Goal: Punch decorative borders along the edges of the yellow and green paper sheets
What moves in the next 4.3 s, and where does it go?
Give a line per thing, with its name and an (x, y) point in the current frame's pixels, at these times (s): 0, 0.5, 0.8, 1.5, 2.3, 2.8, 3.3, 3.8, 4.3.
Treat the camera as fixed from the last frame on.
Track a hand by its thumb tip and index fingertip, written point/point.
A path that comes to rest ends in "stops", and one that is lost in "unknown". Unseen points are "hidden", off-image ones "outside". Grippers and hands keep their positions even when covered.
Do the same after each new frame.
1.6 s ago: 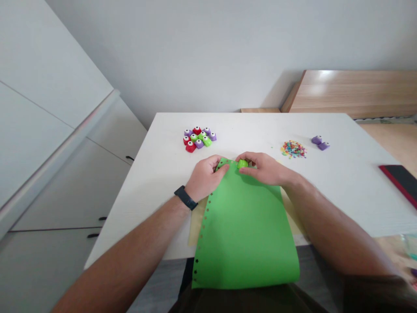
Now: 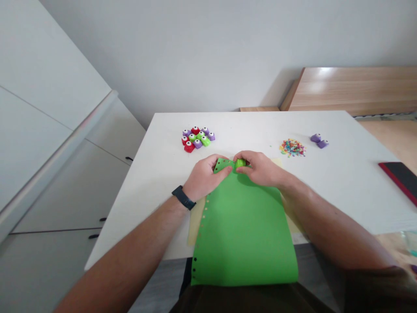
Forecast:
left hand: (233, 168)/(230, 162) (241, 176)/(229, 152) (242, 176)/(234, 163) (243, 175)/(234, 162) (229, 164)/(229, 162) (228, 165)/(229, 162) (229, 165)/(230, 163) (229, 164)/(230, 162) (234, 169)/(229, 156)

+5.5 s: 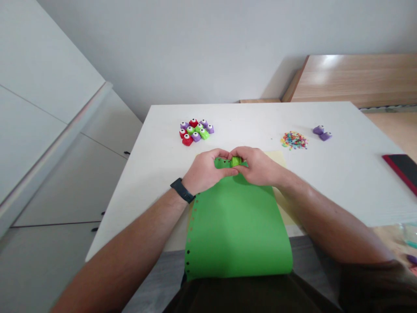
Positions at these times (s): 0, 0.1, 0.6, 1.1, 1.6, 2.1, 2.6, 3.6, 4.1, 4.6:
lime green craft punch: (236, 162) (236, 162) (235, 162) (237, 158) (242, 156) (241, 157) (240, 158) (238, 161) stops
left hand: (240, 172)/(233, 158) (239, 172)/(233, 157) (238, 171)/(231, 157) (236, 169)/(230, 156) (227, 160)/(226, 156) (227, 159)/(225, 154) (228, 160)/(226, 155) (244, 174)/(237, 159) stops
right hand: (236, 168)/(229, 162) (236, 168)/(229, 162) (237, 168)/(229, 163) (237, 166)/(230, 159) (242, 163)/(236, 155) (241, 165)/(235, 156) (239, 165)/(235, 158) (240, 169)/(237, 157) (238, 168)/(239, 160) (237, 168)/(240, 161)

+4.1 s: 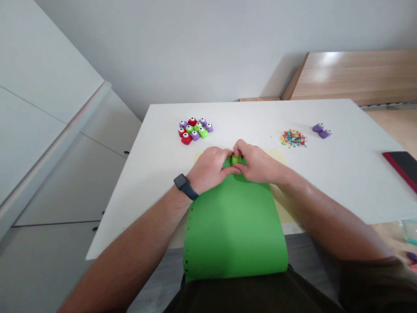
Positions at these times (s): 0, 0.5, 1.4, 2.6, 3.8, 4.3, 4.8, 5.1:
left hand: (241, 172)/(234, 158) (241, 170)/(233, 158) (225, 160)/(227, 159) (225, 160)/(228, 158) (243, 173)/(237, 158) (242, 171)/(234, 160) (241, 169)/(234, 160) (239, 173)/(234, 156)

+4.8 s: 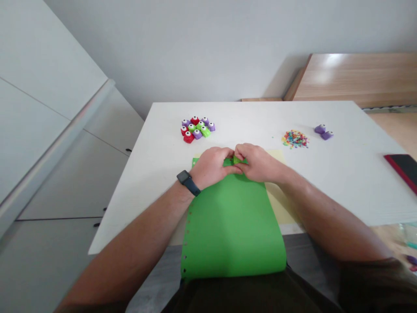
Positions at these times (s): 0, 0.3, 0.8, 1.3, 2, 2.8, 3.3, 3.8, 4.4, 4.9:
left hand: (243, 168)/(235, 159) (241, 172)/(235, 156) (231, 161)/(232, 157) (230, 161)/(232, 158) (230, 161)/(233, 158) (243, 172)/(237, 161) (242, 170)/(234, 160) (241, 167)/(233, 162) (239, 170)/(235, 154) (231, 160)/(233, 154)

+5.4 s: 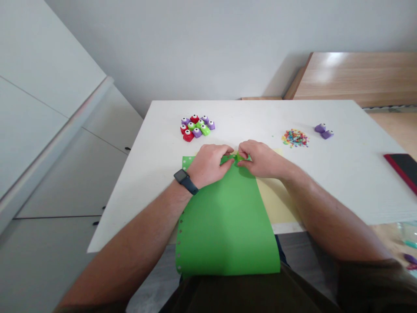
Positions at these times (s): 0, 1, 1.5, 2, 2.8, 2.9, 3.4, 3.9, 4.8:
left hand: (233, 160)/(234, 154) (231, 162)/(238, 153) (230, 157)/(236, 154) (231, 157)/(236, 153) (241, 170)/(237, 157) (241, 169)/(237, 158) (241, 168)/(235, 159) (242, 167)/(236, 157) (228, 158)/(232, 154)

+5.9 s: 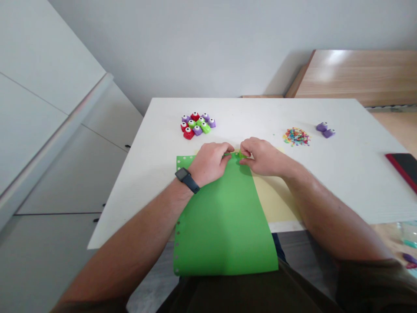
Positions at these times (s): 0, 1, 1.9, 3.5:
left hand: (229, 156)/(233, 152) (244, 169)/(239, 155) (244, 168)/(238, 159) (233, 160)/(232, 153)

